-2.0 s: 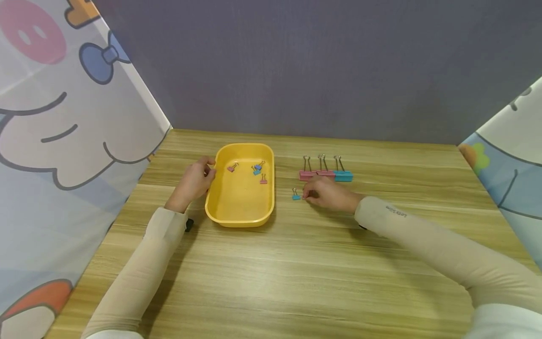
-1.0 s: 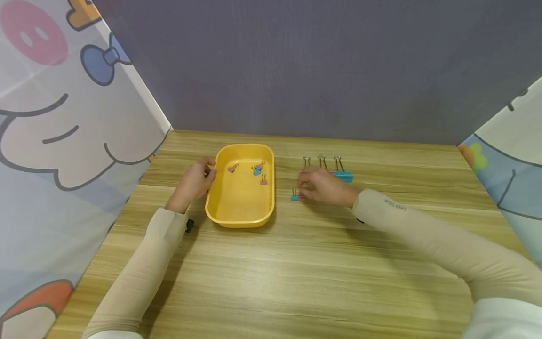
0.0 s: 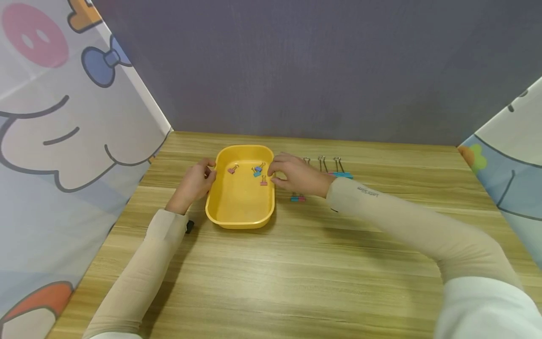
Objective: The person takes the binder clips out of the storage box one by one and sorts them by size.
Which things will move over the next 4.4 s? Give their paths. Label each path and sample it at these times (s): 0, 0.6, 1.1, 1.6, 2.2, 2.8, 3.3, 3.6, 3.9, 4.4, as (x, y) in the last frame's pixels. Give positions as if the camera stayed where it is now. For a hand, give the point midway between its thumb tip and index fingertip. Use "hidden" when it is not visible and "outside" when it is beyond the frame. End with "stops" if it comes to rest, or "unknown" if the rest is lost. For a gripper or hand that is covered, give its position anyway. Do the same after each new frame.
small pink binder clip: (263, 183) hidden hidden hidden hidden hidden hidden hidden (256, 169) (282, 169)
right hand: (269, 181) (257, 183) (260, 185) (259, 184) (257, 183) (256, 185) (252, 182) (247, 177) (250, 169) (281, 168)

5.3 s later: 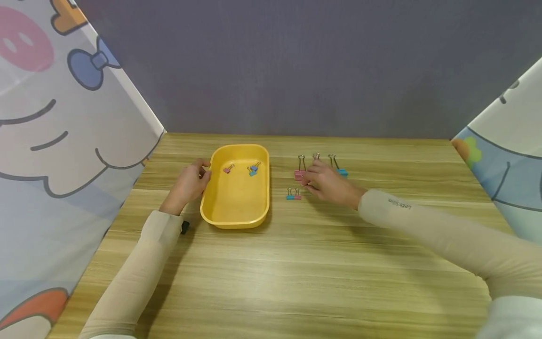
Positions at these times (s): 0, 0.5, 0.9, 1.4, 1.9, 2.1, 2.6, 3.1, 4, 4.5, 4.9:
small pink binder clip: (306, 184) (307, 196) stops
right hand: (305, 188) (309, 198) (309, 200) (303, 195) (290, 181) (285, 176) (263, 169) (246, 167) (249, 174) stops

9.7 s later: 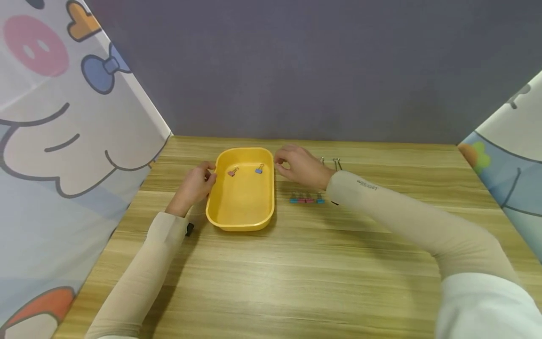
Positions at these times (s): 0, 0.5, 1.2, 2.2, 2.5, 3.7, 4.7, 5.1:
small blue binder clip: (259, 170) (259, 170) hidden hidden hidden (272, 169) (318, 178) (331, 197)
right hand: (274, 167) (261, 166) (248, 168) (252, 169) (249, 172) (270, 172) (322, 183) (333, 201)

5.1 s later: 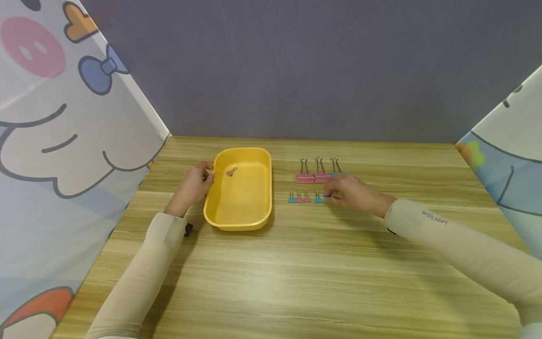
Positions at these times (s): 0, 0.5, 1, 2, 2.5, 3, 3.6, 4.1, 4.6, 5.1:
small pink binder clip: (230, 172) (230, 172) (230, 172) (230, 172) (230, 172) (230, 172) (230, 172) (230, 175) (233, 181) (239, 180)
right hand: (329, 200) (330, 204) (324, 194) (269, 176) (248, 170) (234, 166) (224, 176) (226, 179) (229, 184) (236, 180)

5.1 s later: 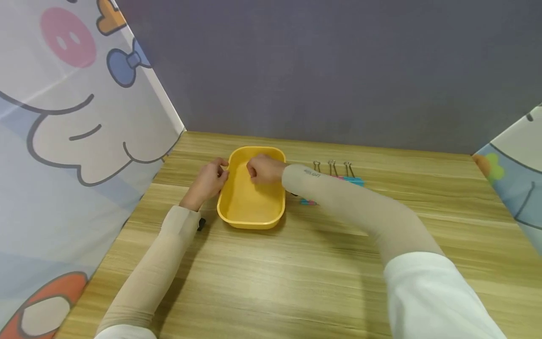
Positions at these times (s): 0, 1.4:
small pink binder clip: (253, 179) (330, 182)
right hand: (251, 179) (328, 184)

